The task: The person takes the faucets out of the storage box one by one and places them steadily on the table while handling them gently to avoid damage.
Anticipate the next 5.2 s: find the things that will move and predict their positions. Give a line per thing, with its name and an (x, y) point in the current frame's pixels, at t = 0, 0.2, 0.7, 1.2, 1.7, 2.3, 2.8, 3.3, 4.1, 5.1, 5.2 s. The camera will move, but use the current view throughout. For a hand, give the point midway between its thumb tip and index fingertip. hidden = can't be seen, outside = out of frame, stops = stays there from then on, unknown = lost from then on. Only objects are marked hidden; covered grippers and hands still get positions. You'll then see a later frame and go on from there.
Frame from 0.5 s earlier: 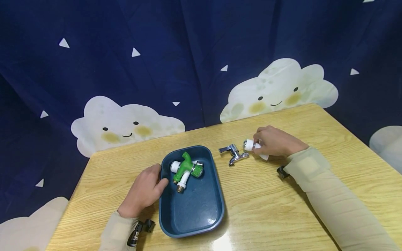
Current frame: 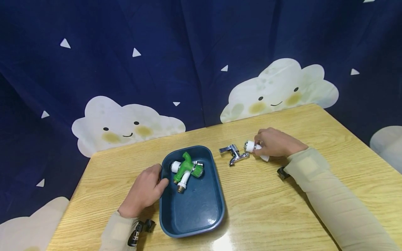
right hand: (257, 150) (257, 151) (256, 151) (256, 151) (255, 148) (253, 145) (250, 145) (246, 147) (235, 153) (220, 164) (219, 164)

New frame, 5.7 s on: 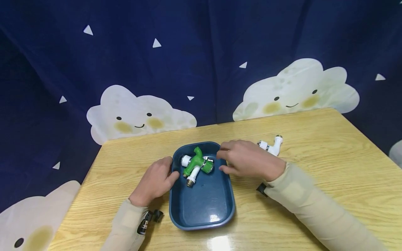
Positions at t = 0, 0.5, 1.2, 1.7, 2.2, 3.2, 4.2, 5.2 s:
right hand: (221, 165) (212, 167) (203, 162) (198, 160) (198, 163) stops

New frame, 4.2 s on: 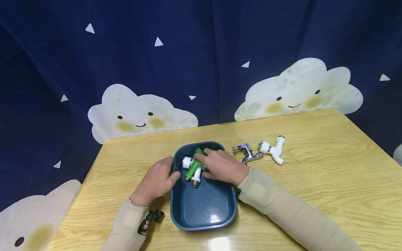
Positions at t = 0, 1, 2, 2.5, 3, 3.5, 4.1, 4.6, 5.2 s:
green plastic faucet: (197, 163) (197, 162) (197, 160) (195, 159) (198, 159) (200, 161) (204, 160) (208, 158) (215, 154)
right hand: (200, 166) (200, 165) (200, 163) (198, 161) (202, 160) (203, 163) (207, 162) (211, 159) (219, 156)

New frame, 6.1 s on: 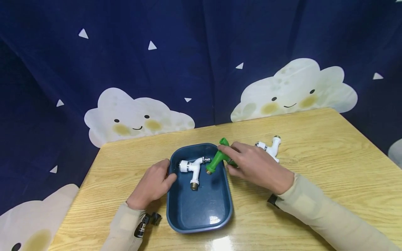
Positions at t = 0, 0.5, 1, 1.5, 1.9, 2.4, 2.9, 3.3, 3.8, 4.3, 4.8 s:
green plastic faucet: (220, 154) (227, 151) (233, 146) (239, 140) (245, 136) (252, 130) (258, 127) (263, 126) (268, 125) (274, 123) (278, 123)
right hand: (224, 155) (231, 152) (235, 147) (242, 142) (247, 137) (255, 132) (261, 130) (265, 129) (270, 128) (276, 126) (280, 126)

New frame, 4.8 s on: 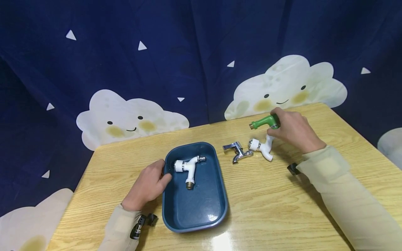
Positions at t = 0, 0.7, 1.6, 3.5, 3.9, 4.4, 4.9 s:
green plastic faucet: (271, 120) (275, 120) (277, 125) (280, 129) (279, 130) (278, 131) (266, 135)
right hand: (272, 123) (277, 123) (279, 128) (280, 135) (282, 133) (283, 131) (284, 128)

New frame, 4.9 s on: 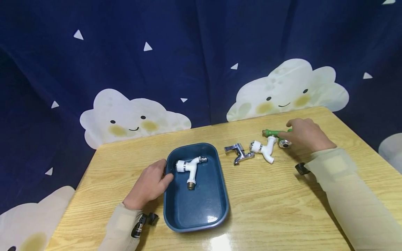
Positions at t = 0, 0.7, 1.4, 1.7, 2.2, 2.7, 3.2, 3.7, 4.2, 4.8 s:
right hand: (286, 130) (282, 125) (276, 127) (273, 128) (266, 130) (262, 133) (256, 135) (246, 139) (234, 145) (224, 151)

